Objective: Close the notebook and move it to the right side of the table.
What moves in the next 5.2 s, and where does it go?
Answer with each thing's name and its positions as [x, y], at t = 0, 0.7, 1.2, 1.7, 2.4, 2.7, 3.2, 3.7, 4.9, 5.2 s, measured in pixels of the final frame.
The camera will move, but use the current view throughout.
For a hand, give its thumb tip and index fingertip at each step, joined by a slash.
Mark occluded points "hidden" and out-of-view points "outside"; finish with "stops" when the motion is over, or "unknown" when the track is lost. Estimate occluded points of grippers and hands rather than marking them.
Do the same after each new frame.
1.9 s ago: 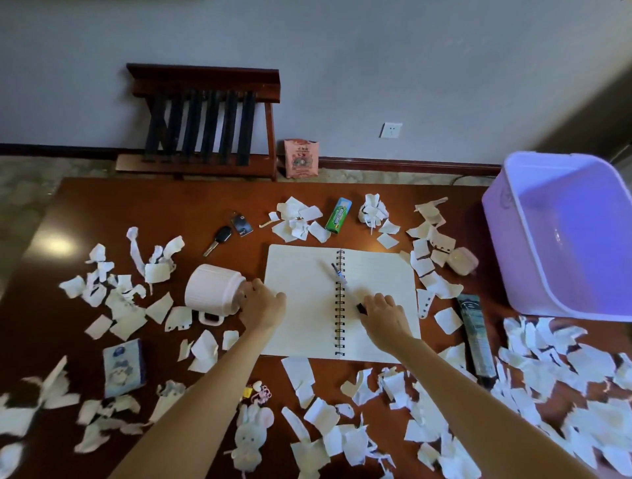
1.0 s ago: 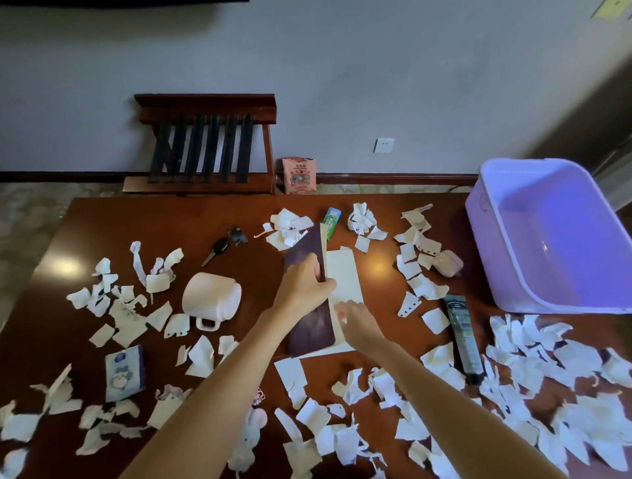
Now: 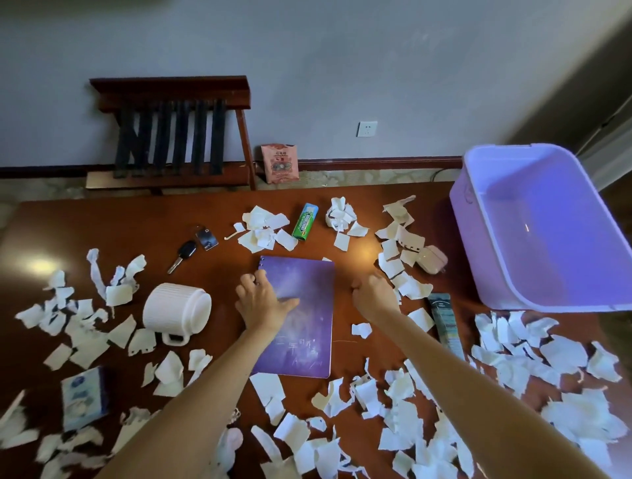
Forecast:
purple spiral notebook: [294, 316] [283, 320] [291, 316] [447, 399] outside outside outside [613, 388] [611, 391] outside
left hand: [296, 296]/[262, 275] [276, 304]/[266, 298] [277, 295]/[270, 280] [402, 357]/[402, 355] [610, 387]/[626, 376] outside [592, 370]/[583, 358] [529, 371]/[520, 357] [543, 377]/[528, 356] [547, 375]/[533, 354]
right hand: [364, 286]/[356, 290] [335, 269]/[323, 252] [319, 298]/[315, 303] [480, 385]/[486, 392] outside outside outside [625, 368]/[609, 362] [614, 374]/[611, 351] [621, 376]/[626, 357]

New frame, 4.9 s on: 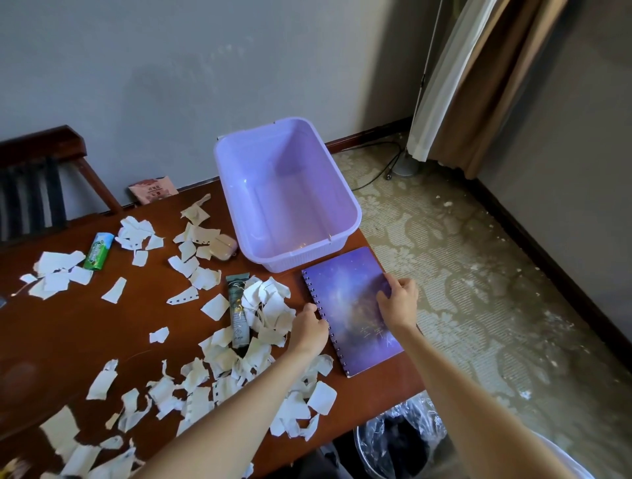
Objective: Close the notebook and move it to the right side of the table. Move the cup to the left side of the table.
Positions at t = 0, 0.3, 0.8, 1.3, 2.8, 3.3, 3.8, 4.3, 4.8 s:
left hand: [317, 318]/[315, 304] [310, 316]/[310, 301] [117, 351]/[133, 338] outside outside outside outside outside outside
right hand: [383, 293]/[385, 274] [379, 293]/[386, 275] [172, 337]/[164, 334] outside outside outside outside outside outside

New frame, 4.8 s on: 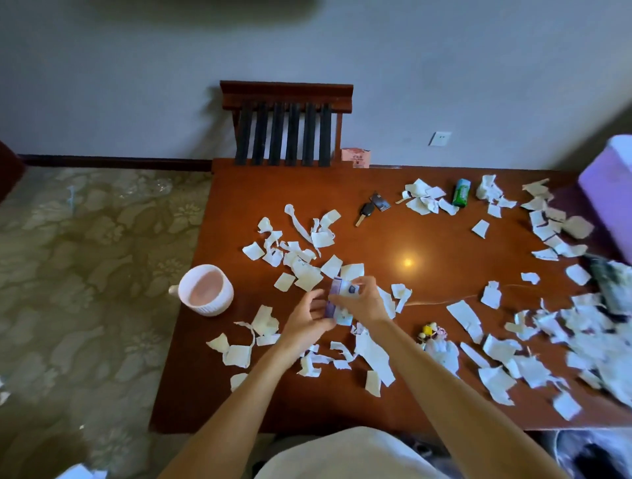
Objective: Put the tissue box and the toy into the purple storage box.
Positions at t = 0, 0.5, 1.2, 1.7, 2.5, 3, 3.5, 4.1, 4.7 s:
blue tissue pack: [343, 301] [370, 311] [428, 281] [559, 230] outside outside outside outside outside
plush bunny keychain toy: [440, 353] [438, 356] [498, 320] outside outside outside outside outside hidden
left hand: [339, 317]/[325, 292] [381, 315]/[364, 304] [441, 283]/[418, 271] [579, 233]/[550, 216] outside outside/[622, 205] outside outside outside
right hand: [329, 293]/[352, 281] [435, 347]/[457, 337] [501, 300]/[500, 313] outside outside outside outside outside outside

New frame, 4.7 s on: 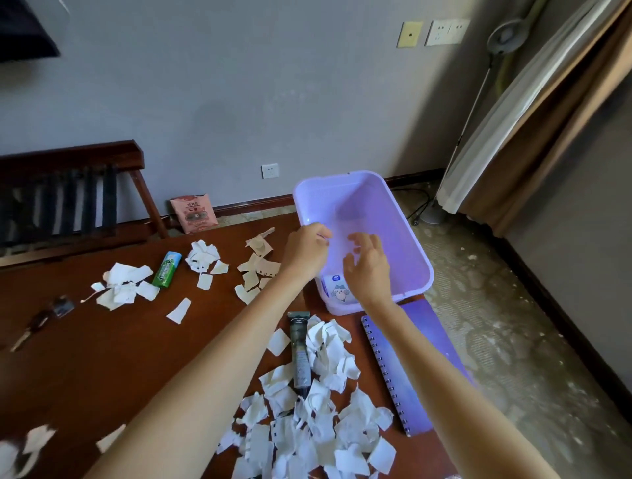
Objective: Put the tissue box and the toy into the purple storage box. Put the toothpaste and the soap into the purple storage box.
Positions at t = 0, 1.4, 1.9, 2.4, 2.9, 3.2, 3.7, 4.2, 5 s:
green toothpaste tube: [300, 351] [266, 343] [235, 323] [226, 283] [310, 239] [341, 246] [337, 254] [330, 237] [318, 252]
pink soap: [283, 284] [283, 284] [280, 285] [263, 268] [364, 254] [381, 280] [383, 288] stops
left hand: [310, 240]/[328, 235] [257, 332]/[255, 327] [237, 293]/[230, 302] [222, 258]/[223, 262] [308, 218]/[306, 220] [340, 226]/[339, 227] [338, 236]/[335, 234] [328, 216]/[326, 220] [316, 209]/[318, 230]
right hand: [354, 253]/[351, 236] [275, 361]/[282, 361] [272, 295]/[283, 274] [254, 278]/[273, 259] [362, 265]/[365, 243] [382, 273]/[374, 263] [383, 282]/[375, 278] [340, 250]/[333, 252] [334, 254]/[322, 249]

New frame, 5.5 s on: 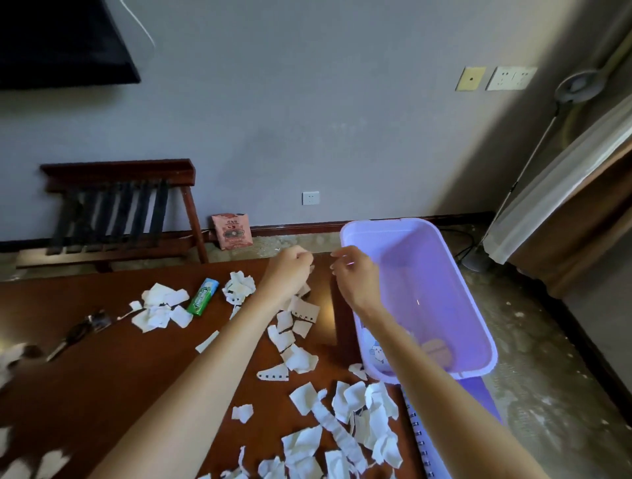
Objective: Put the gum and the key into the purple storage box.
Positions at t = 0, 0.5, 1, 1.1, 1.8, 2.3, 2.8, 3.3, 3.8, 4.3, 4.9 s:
green gum pack: [202, 296] [202, 296] [200, 288] [201, 292] [193, 295] [339, 279] [388, 291] [372, 299] [376, 307] stops
black key with tag: [81, 331] [81, 331] [88, 332] [94, 336] [115, 308] [305, 278] [376, 269] [369, 278] [387, 279] [399, 282] [391, 296]
left hand: [308, 252]/[316, 258] [127, 333]/[136, 339] [87, 325]/[79, 317] [94, 328]/[89, 326] [79, 299]/[95, 284] [286, 262]/[307, 259] [369, 253]/[383, 259] [366, 254]/[377, 256] [387, 259]/[388, 246] [371, 267]/[383, 264] [369, 274]/[378, 276]
right hand: [344, 264]/[331, 255] [198, 315]/[198, 299] [196, 303]/[200, 297] [202, 306]/[204, 292] [196, 305]/[205, 292] [340, 295]/[347, 291] [390, 302]/[398, 294] [377, 310]/[381, 304] [377, 294]/[373, 277] [395, 292]/[396, 295] [391, 293]/[388, 298]

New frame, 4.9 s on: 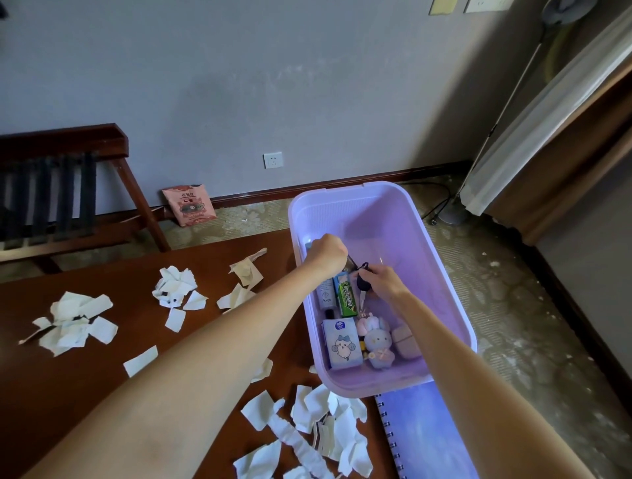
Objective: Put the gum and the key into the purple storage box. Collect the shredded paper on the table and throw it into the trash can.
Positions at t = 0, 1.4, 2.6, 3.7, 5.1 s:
black key with tag: [361, 278] [336, 362] hidden hidden hidden
left hand: [333, 257]/[344, 258] outside outside outside outside
right hand: [362, 273]/[359, 280] outside outside outside outside

